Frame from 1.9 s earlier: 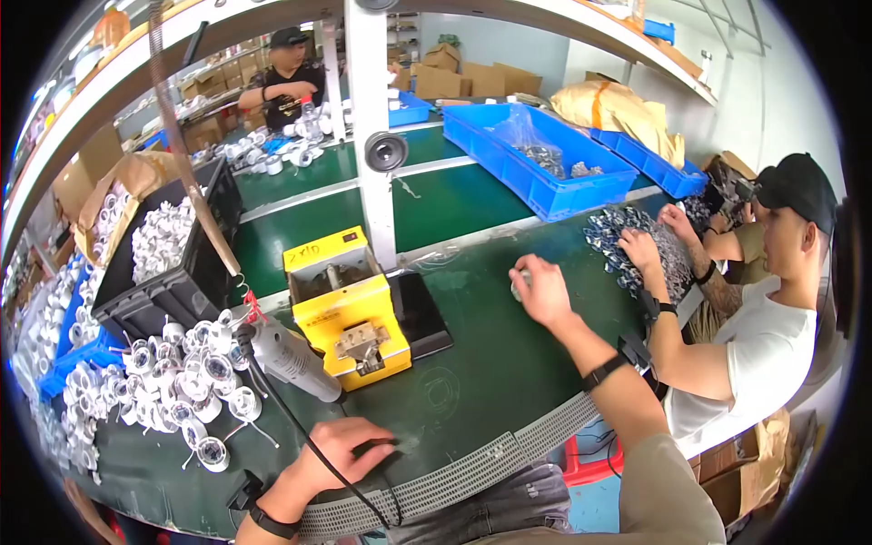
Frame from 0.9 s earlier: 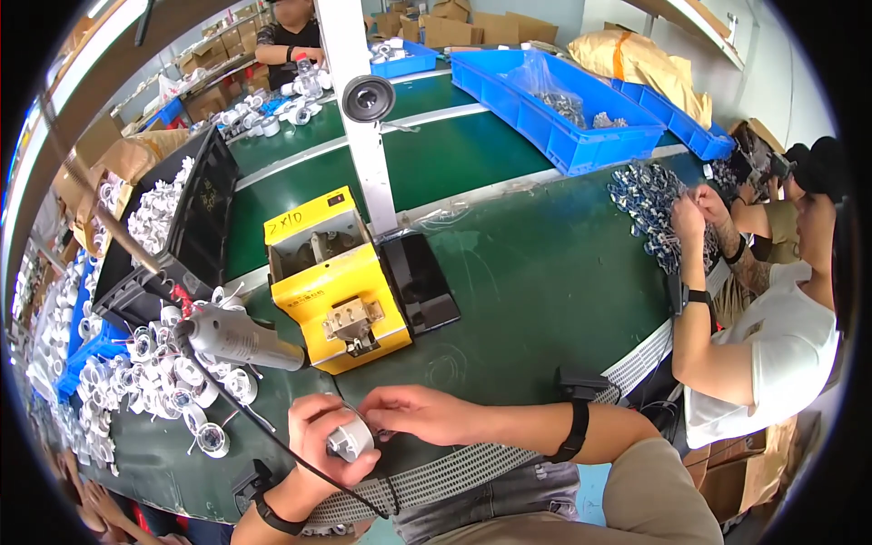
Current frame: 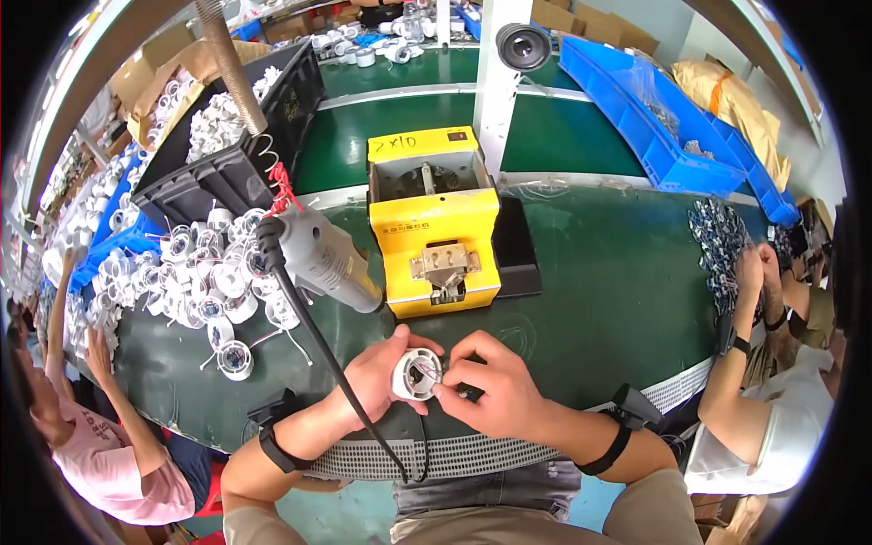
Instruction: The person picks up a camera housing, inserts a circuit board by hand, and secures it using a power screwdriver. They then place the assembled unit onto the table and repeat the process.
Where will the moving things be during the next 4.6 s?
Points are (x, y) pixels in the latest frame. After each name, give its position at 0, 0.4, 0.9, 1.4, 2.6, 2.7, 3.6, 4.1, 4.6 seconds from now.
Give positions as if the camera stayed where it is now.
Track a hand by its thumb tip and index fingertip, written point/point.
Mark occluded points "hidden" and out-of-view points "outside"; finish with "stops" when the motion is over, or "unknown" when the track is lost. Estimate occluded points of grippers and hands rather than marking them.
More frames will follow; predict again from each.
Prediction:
gray power screwdriver: (327, 262) (327, 262) (327, 262) (327, 262) (525, 190) (524, 190) (498, 281) (480, 291) (453, 285)
white camera housing with wired circuit board: (417, 375) (425, 363) (424, 361) (431, 372) (430, 354) (430, 354) (428, 354) (427, 353) (251, 262)
left hand: (397, 324)/(438, 350) (410, 341)/(439, 331) (409, 354)/(434, 317) (420, 367)/(437, 311) (432, 346)/(445, 327) (433, 346)/(446, 327) unknown
right hand: (440, 390)/(451, 385) (450, 360)/(455, 348) (451, 371)/(445, 352) (441, 371)/(449, 347) (467, 207)/(488, 166) (467, 206)/(488, 166) (439, 308)/(458, 253) (412, 335)/(432, 286) (409, 330)/(424, 281)

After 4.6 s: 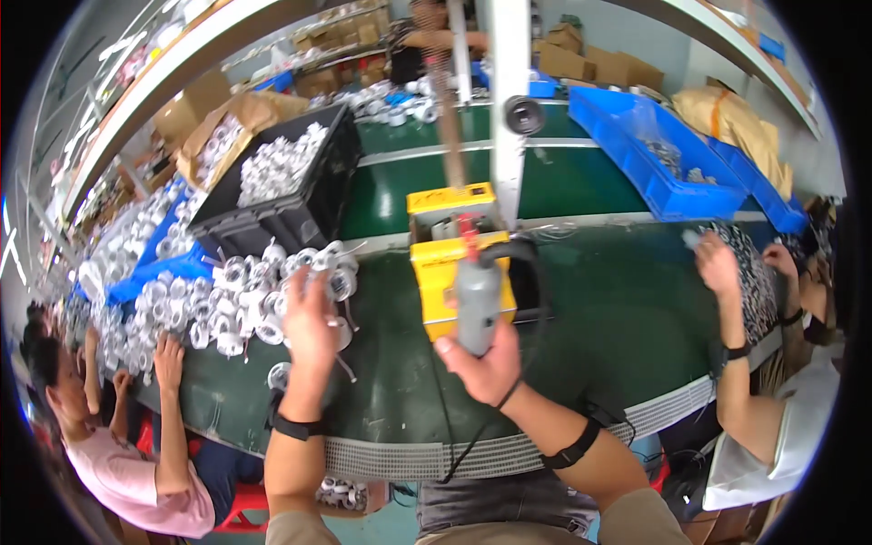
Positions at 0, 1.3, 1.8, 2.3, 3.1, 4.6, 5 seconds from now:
gray power screwdriver: (477, 302) (407, 290) stops
white camera housing with wired circuit board: (308, 289) (272, 261) stops
left hand: (322, 305)/(324, 276) (460, 383)/(474, 349) (464, 410)/(466, 366) (441, 354)/(475, 360) (442, 363)/(470, 352) (476, 396)/(477, 347) (468, 382)/(474, 368)
right hand: (442, 343)/(455, 305) (459, 408)/(486, 382) (487, 375)/(476, 369) (489, 397)/(495, 395) (503, 374)/(500, 359) (480, 385)/(472, 361) (435, 343)/(451, 278)

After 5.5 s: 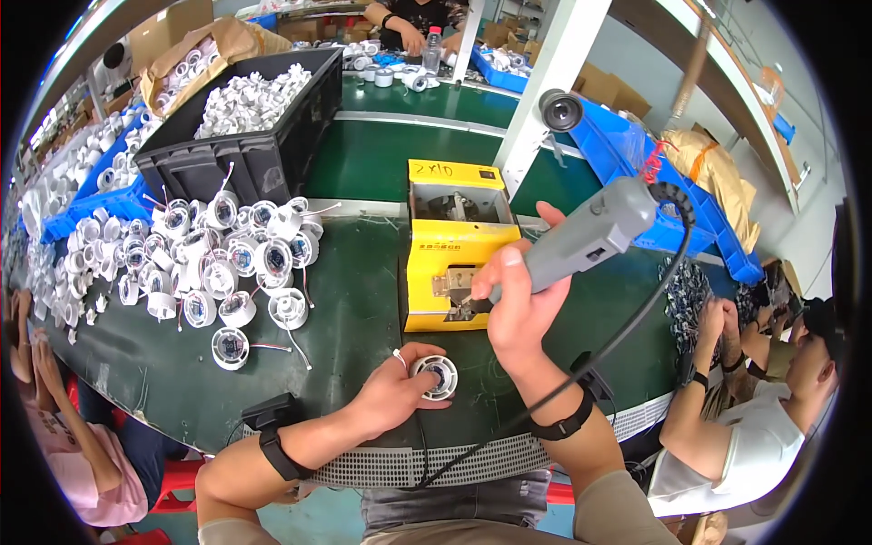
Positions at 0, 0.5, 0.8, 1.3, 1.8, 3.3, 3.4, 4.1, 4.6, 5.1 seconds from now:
gray power screwdriver: (575, 243) (565, 230) (564, 231) (551, 303) (532, 314) (395, 248) stops
white camera housing with wired circuit board: (435, 377) (437, 374) (436, 373) (434, 364) (432, 366) hidden hidden hidden (313, 281) (313, 281)
white camera housing with wired circuit board: hidden (640, 261) (640, 261) hidden hidden (547, 379) (540, 376) (461, 371) (463, 370) (467, 357)
left hand: (436, 377)/(443, 355) (438, 366)/(445, 352) (437, 366)/(445, 352) (430, 358)/(438, 342) (431, 357)/(440, 345) (429, 399)/(430, 346) (429, 402)/(429, 350) (399, 334)/(429, 354) (420, 350)/(436, 349) (415, 349)/(432, 336)
right hand: (510, 250)/(538, 205) (498, 241)/(520, 206) (500, 242)/(517, 213) (500, 317)/(509, 274) (477, 331)/(492, 292) (459, 370)/(450, 366) (457, 376)/(446, 376) (453, 397)/(451, 394) (449, 392)/(455, 390) (468, 368)/(472, 354)

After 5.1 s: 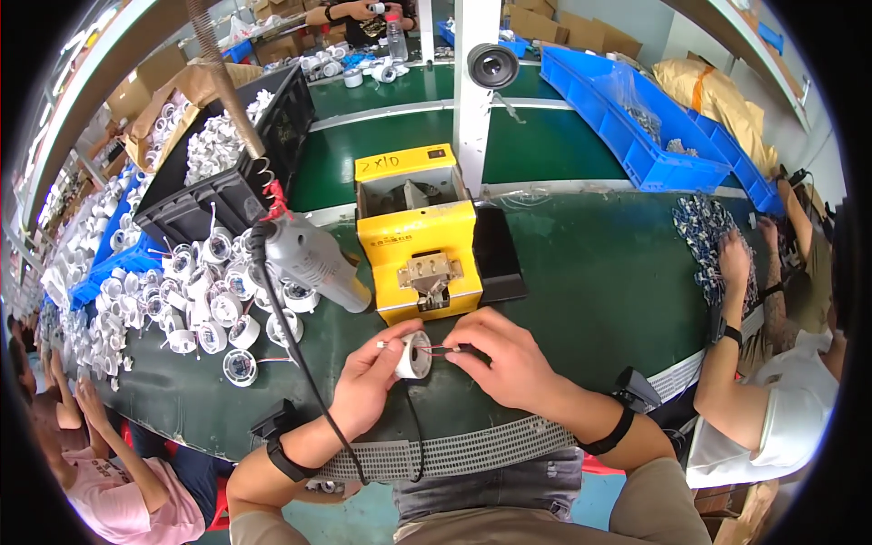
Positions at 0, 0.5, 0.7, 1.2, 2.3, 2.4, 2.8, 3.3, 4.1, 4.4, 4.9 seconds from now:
gray power screwdriver: (313, 262) (313, 262) (313, 262) (313, 262) (481, 203) (481, 202) (469, 273) (448, 305) (455, 293) (301, 263) (301, 263)
white camera housing with wired circuit board: (414, 354) (416, 363) (420, 366) (431, 364) (425, 360) (424, 360) (422, 359) (420, 360) (418, 359) (243, 284) (254, 295)
white camera housing with wired circuit board: hidden hidden hidden hidden hidden hidden hidden hidden (628, 229) (628, 229) (465, 372)
left hand: (398, 344)/(419, 328) (403, 359)/(424, 325) (413, 365)/(432, 329) (436, 374)/(434, 327) (426, 354)/(433, 333) unknown
right hand: (452, 358)/(453, 343) (441, 373)/(435, 356) (439, 377)/(437, 360) (444, 364)/(443, 339) (454, 207)/(474, 167) (450, 207)/(468, 171) (449, 286)/(462, 236) (427, 331)/(438, 272) (444, 334)/(433, 270) (581, 198)/(613, 179) (460, 374)/(458, 333)

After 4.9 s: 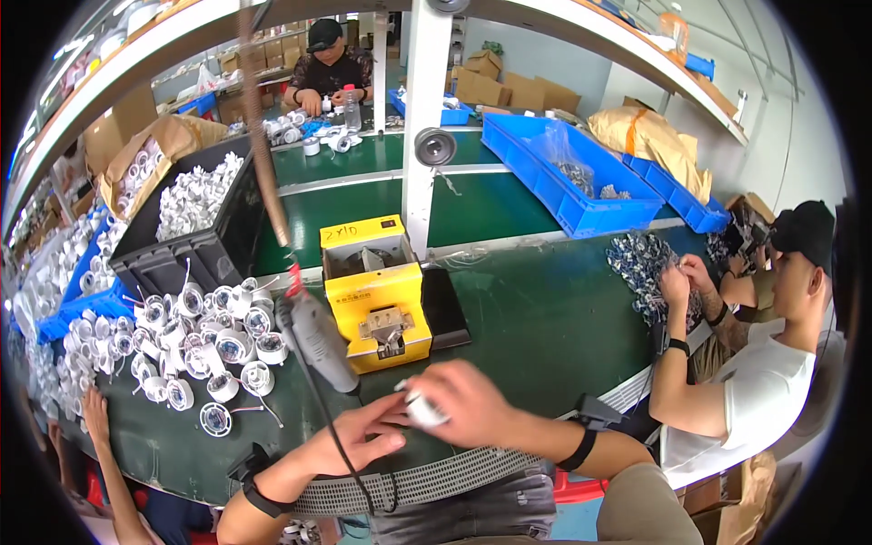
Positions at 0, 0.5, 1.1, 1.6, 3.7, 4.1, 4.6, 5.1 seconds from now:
gray power screwdriver: (319, 341) (319, 341) (319, 341) (319, 341) (319, 341) (319, 341) (382, 291) (465, 256)
white camera housing with wired circuit board: (425, 407) (381, 405) (371, 407) (382, 410) (388, 406) stops
left hand: (398, 442)/(405, 412) (400, 443)/(387, 384) (349, 382)/(384, 390) (366, 385)/(394, 384) (384, 409)/(393, 363) (401, 412)/(396, 373) (397, 407)/(402, 392) (396, 403)/(401, 387)
right hand: (421, 412)/(415, 375) (412, 389)/(396, 388) (408, 414)/(412, 415) (401, 421)/(404, 417) (403, 414)/(403, 396) (406, 398)/(399, 378) (335, 335)/(353, 270) (417, 263)/(414, 253)

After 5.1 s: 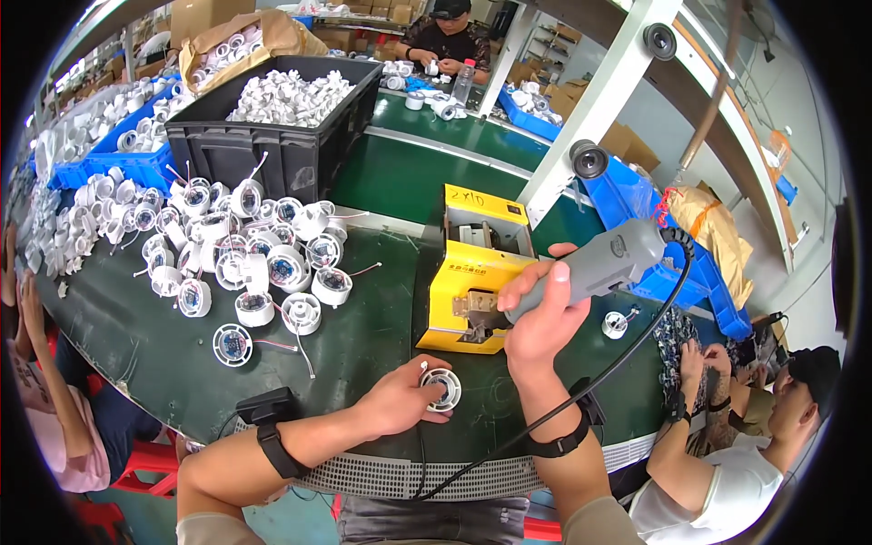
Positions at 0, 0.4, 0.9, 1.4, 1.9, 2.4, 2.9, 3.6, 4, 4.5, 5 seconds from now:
gray power screwdriver: (589, 271) (594, 278) (592, 279) (566, 331) (552, 333) (445, 264) stops
white camera housing with wired circuit board: (440, 390) (440, 387) (437, 387) (435, 385) (433, 385) (321, 277) (337, 261) (337, 261) hidden hidden hidden
white camera housing with wired circuit board: (614, 324) (614, 324) (614, 324) (614, 324) (614, 324) (614, 324) (594, 332) (433, 392) (433, 395) (439, 391) (441, 385)
left hand: (444, 388)/(450, 373) (443, 381)/(451, 368) (441, 383)/(448, 370) (441, 380)/(448, 369) (439, 378)/(445, 368) (320, 311)/(309, 243) (419, 442)/(407, 432) (418, 352)/(447, 386) (423, 361)/(447, 374) (426, 364)/(446, 357) (427, 366)/(445, 356)
right hand: (563, 261)/(551, 249) (562, 270)/(552, 255) (559, 280)/(550, 264) (539, 344)/(519, 312) (512, 354)/(499, 322) (569, 306)/(585, 280) (573, 344)/(599, 325) (473, 389)/(470, 379) (460, 418)/(461, 419) (457, 402)/(454, 403) (460, 396)/(466, 383)

